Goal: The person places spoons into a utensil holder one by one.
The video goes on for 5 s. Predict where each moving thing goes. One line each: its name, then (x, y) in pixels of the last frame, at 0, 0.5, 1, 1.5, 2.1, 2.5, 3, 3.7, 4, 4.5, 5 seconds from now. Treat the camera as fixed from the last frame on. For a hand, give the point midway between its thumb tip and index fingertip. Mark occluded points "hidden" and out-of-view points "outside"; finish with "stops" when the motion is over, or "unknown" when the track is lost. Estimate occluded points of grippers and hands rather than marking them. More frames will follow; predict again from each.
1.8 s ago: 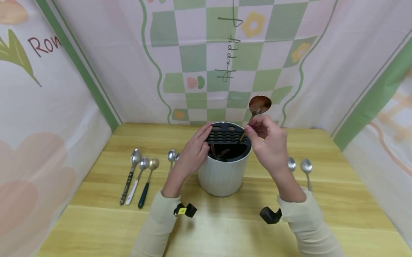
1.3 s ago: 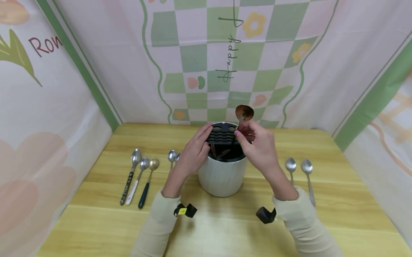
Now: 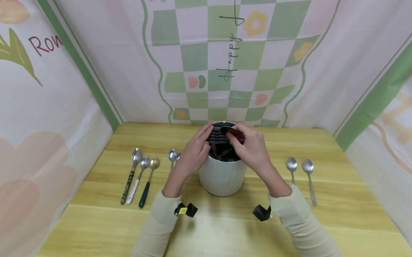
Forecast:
silver spoon: (293, 178) (293, 178) (293, 178) (293, 178) (293, 178) (293, 178) (293, 178) (302, 183) (304, 184) (304, 181) (308, 168)
right hand: (237, 134) (236, 135) (250, 135) (272, 142) (291, 156) (298, 164) (302, 177) (304, 185) (303, 184) (299, 178) (294, 168)

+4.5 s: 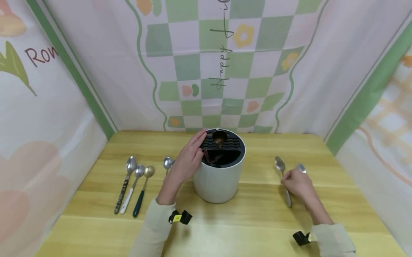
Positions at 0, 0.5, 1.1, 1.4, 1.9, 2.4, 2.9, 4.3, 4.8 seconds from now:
silver spoon: (284, 181) (280, 171) (275, 164) (274, 161) (275, 159) (270, 149) (265, 137) (238, 140) (237, 143)
right hand: (292, 183) (286, 173) (281, 166) (281, 162) (281, 161) (274, 151) (269, 140) (244, 140) (242, 142)

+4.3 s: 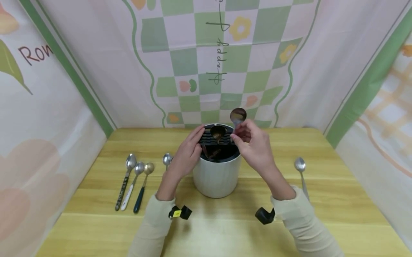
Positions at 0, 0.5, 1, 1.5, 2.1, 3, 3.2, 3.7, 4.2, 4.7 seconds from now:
silver spoon: (234, 133) (232, 136) (229, 138) (229, 140) (227, 141) (226, 144) (226, 144) (229, 147) (233, 148) (237, 149)
right hand: (242, 134) (240, 137) (237, 139) (237, 138) (235, 140) (234, 142) (234, 143) (235, 145) (248, 144) (269, 147)

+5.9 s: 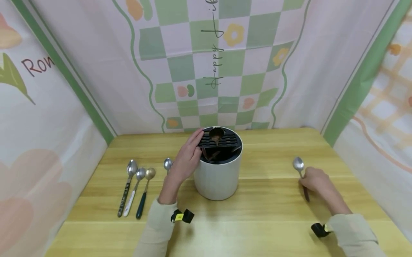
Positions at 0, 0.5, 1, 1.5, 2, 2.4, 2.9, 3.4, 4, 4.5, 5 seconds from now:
silver spoon: (302, 178) (301, 179) (301, 179) (299, 175) (297, 167) (293, 160) (285, 151) (277, 142) (267, 134) (258, 129) (249, 128)

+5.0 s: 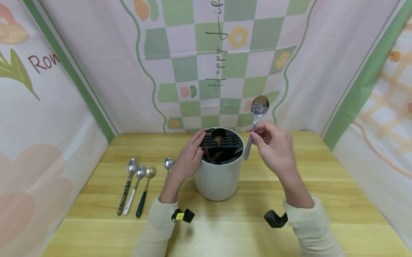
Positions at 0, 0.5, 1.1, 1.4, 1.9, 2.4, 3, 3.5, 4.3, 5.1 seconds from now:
silver spoon: (254, 128) (242, 130) (234, 131) (232, 133) (228, 141) (228, 144) hidden hidden hidden hidden
right hand: (259, 133) (248, 134) (241, 135) (239, 136) (238, 139) (236, 143) (237, 144) (246, 132) (238, 134) (237, 135)

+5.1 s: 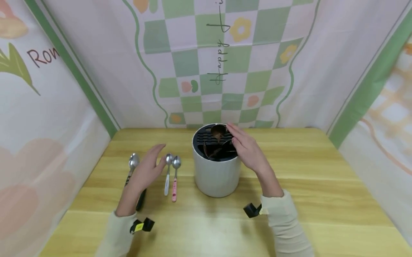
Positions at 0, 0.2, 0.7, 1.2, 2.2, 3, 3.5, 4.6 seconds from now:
spoon with black patterned handle: (129, 177) (129, 177) (129, 177) (127, 182) (126, 181) (124, 168) (133, 160) (160, 155)
left hand: (175, 150) (161, 161) (133, 180) (134, 190) (134, 190) (136, 177) (145, 169) (172, 164)

